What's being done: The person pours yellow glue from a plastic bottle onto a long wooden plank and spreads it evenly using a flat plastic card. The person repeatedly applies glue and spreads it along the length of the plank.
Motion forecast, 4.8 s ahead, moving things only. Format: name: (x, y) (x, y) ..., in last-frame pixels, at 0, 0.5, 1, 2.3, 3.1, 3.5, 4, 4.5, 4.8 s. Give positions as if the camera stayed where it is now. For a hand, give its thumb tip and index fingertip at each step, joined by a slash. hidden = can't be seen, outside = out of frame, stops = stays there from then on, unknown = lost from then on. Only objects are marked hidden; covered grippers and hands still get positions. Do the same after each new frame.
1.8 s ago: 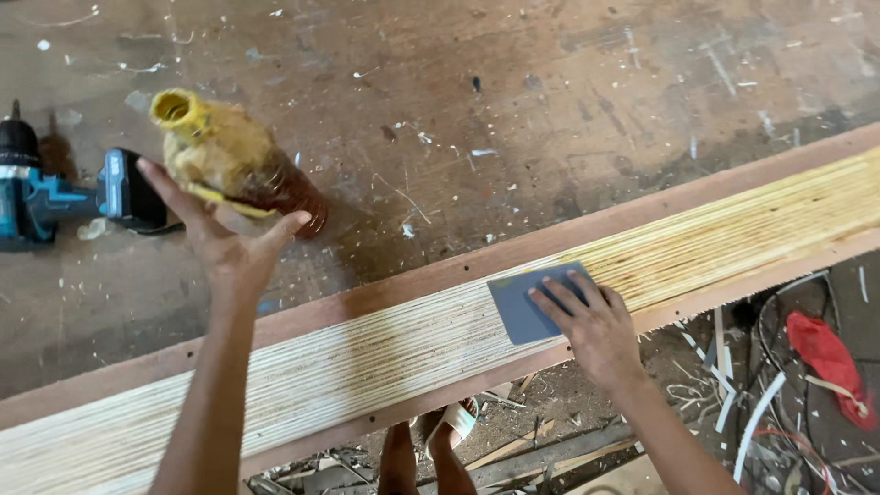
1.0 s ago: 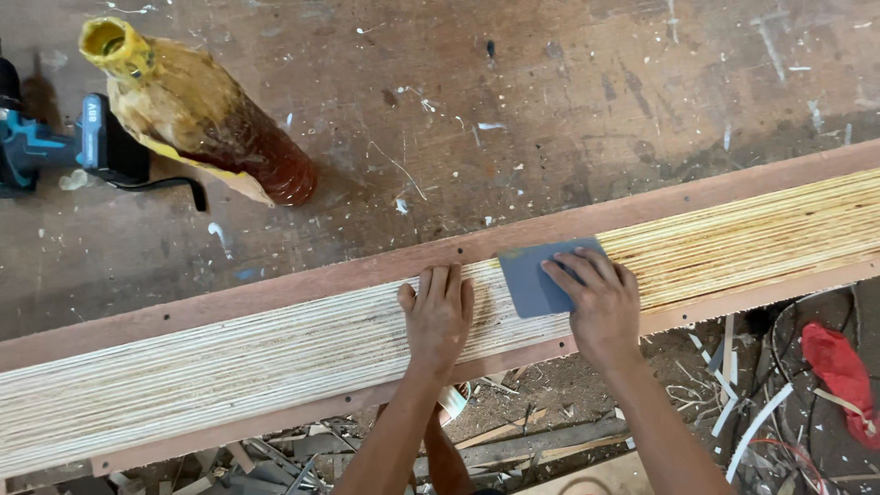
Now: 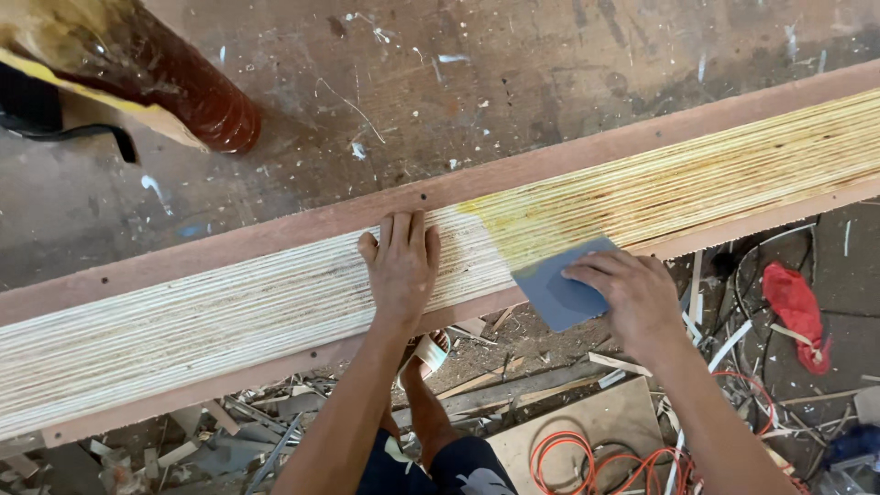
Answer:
gray-blue plastic spreader card: (575, 283) (631, 266) (519, 243) (483, 242) (596, 281) (521, 242) (509, 223) (541, 280) (619, 280)
left hand: (436, 231)/(424, 217) (416, 233)/(406, 207) (359, 253)/(350, 235) (346, 249)/(344, 251) (350, 252)/(343, 251) (348, 263)/(331, 240) (344, 262)/(338, 254) (343, 259)/(337, 248) (345, 263)/(339, 256)
right hand: (617, 306)/(578, 279) (657, 294)/(616, 269) (557, 270)/(517, 234) (517, 257)/(478, 240) (607, 308)/(585, 279) (565, 267)/(532, 236) (547, 237)/(509, 220) (583, 299)/(548, 280) (650, 302)/(608, 278)

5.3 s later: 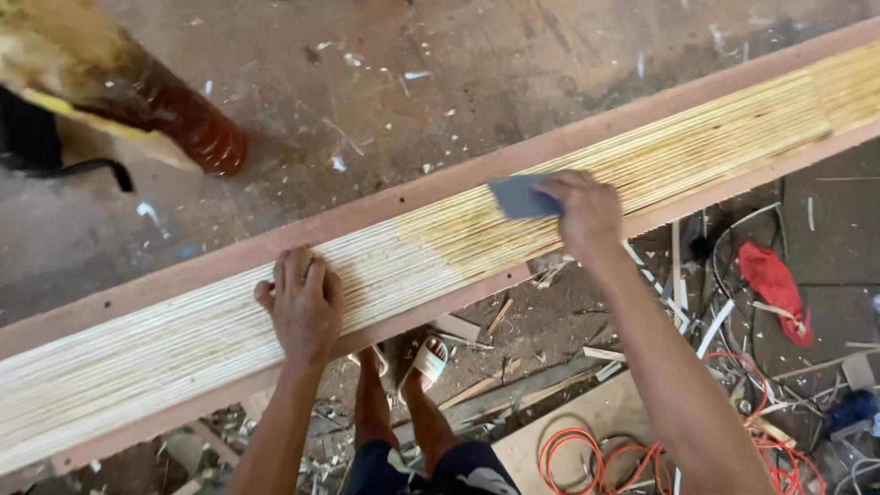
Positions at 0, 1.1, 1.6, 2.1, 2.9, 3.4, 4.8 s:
plastic glue bottle: (117, 85) (95, 87) outside outside outside outside outside
gray-blue plastic spreader card: (533, 195) hidden (383, 433) (297, 426) (287, 444) (344, 461) (506, 312)
left hand: (330, 272)/(326, 266) (214, 91)/(51, 43) (8, 419)/outside outside outside/(7, 315) outside/(2, 355) (28, 149)/outside

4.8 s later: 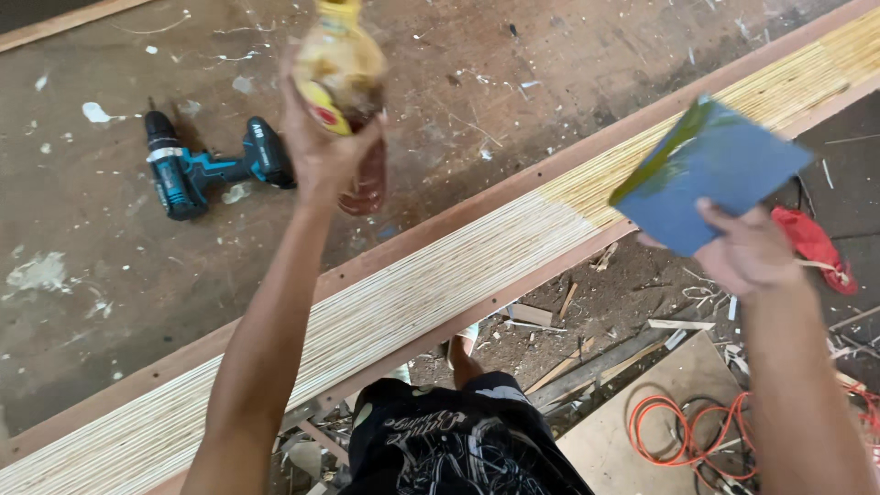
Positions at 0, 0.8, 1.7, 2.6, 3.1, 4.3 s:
plastic glue bottle: (344, 103) (348, 134) stops
gray-blue plastic spreader card: (708, 175) (538, 222) (545, 219) (573, 235) (608, 261) (508, 229)
left hand: (384, 117)/(296, 46) (415, 206)/(396, 199) (477, 230)/(470, 221) (477, 231)/(470, 222) (475, 233)/(467, 224) (435, 258)/(429, 252)
right hand: (695, 203)/(691, 172) (562, 236)/(530, 219) (571, 226)/(538, 214) (603, 242)/(570, 231) (649, 264)/(612, 253) (541, 243)/(504, 225)

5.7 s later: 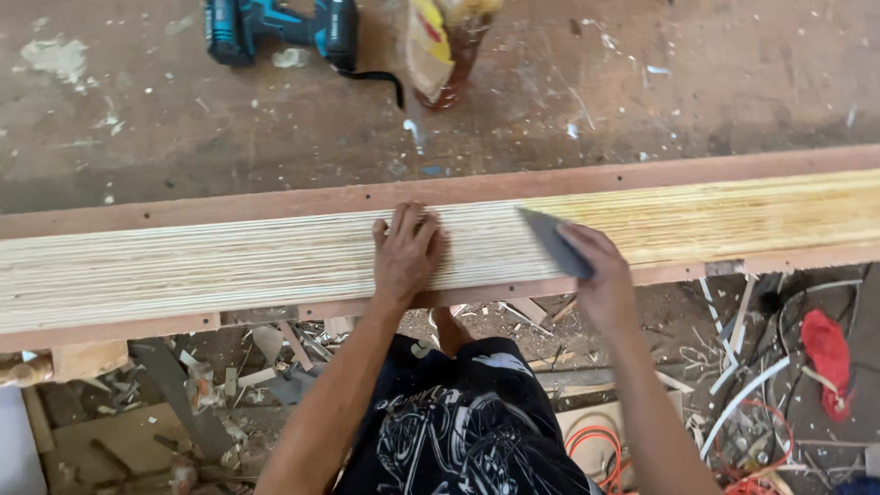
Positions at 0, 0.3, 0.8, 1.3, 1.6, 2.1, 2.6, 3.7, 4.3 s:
plastic glue bottle: (447, 48) (447, 48) (447, 48) (447, 48) (447, 48) (447, 48) (447, 48) (436, 8) (494, 70)
gray-blue plastic spreader card: (558, 242) (517, 236) (532, 229) (561, 297) (585, 226) (588, 249) (608, 294) (851, 409) (643, 310)
left hand: (441, 232)/(436, 221) (440, 226)/(435, 216) (438, 226)/(433, 215) (440, 228)/(435, 217) (441, 228)/(437, 219) (438, 227)/(437, 221) (438, 225)/(437, 215) (473, 94)/(379, 7) (506, 112)/outside
right hand: (585, 279)/(562, 239) (550, 268)/(516, 229) (557, 253)/(527, 224) (595, 313)/(570, 292) (615, 259)/(587, 225) (630, 272)/(596, 246) (646, 312)/(615, 286) (798, 411)/(800, 383) (621, 326)/(635, 307)

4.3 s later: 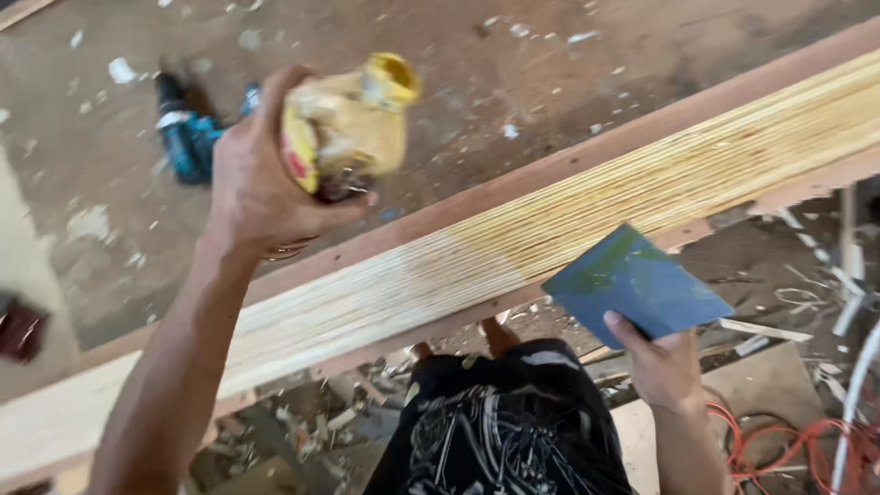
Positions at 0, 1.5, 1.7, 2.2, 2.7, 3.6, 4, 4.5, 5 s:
plastic glue bottle: (337, 144) (194, 344) (204, 343) (208, 361) (219, 327) (243, 125) (289, 71) (244, 97) (192, 177)
gray-blue plastic spreader card: (637, 292) (454, 342) (460, 338) (517, 247) (454, 330) (563, 236) (495, 294) (510, 306) (544, 268)
left hand: (362, 176)/(285, 61) (311, 367)/(272, 257) (304, 361)/(273, 254) (292, 375)/(249, 270) (283, 347)/(223, 251) (305, 112)/(214, 43) (345, 80)/(243, 19) (314, 109)/(225, 52) (273, 176)/(182, 131)
right hand: (614, 316)/(629, 290) (461, 362)/(457, 348) (466, 360)/(457, 329) (502, 301)/(506, 259) (429, 360)/(448, 330) (557, 257)/(577, 259) (525, 323)/(483, 284) (540, 354)/(509, 323) (559, 300)/(556, 269)

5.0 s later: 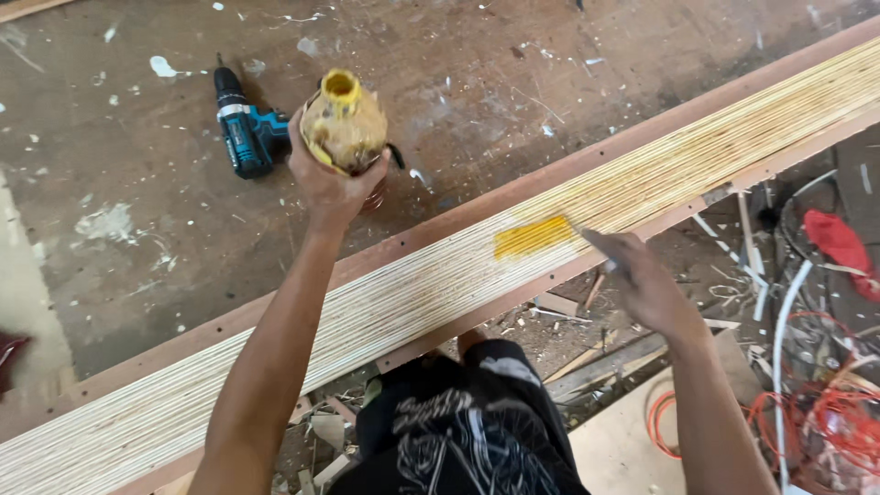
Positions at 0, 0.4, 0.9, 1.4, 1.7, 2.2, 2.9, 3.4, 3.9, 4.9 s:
plastic glue bottle: (344, 138) (337, 140) (345, 157) stops
gray-blue plastic spreader card: (594, 243) (542, 249) (584, 281) (610, 247) (623, 246) (569, 244) (531, 238) (531, 225) (577, 276) (499, 242)
left hand: (392, 149)/(320, 102) (382, 169)/(315, 132) (457, 267)/(431, 246) (456, 267)/(429, 247) (458, 264)/(432, 244) (457, 266)/(434, 243) (457, 262)/(437, 246) (457, 260)/(437, 244) (458, 261)/(437, 245) (454, 277)/(434, 253)
right hand: (613, 268)/(603, 244) (560, 282)/(528, 246) (615, 297)/(580, 272) (643, 260)/(606, 239) (654, 263)/(619, 244) (604, 269)/(566, 235) (556, 250)/(524, 231) (557, 243)/(528, 225) (606, 290)/(575, 272) (526, 255)/(495, 239)

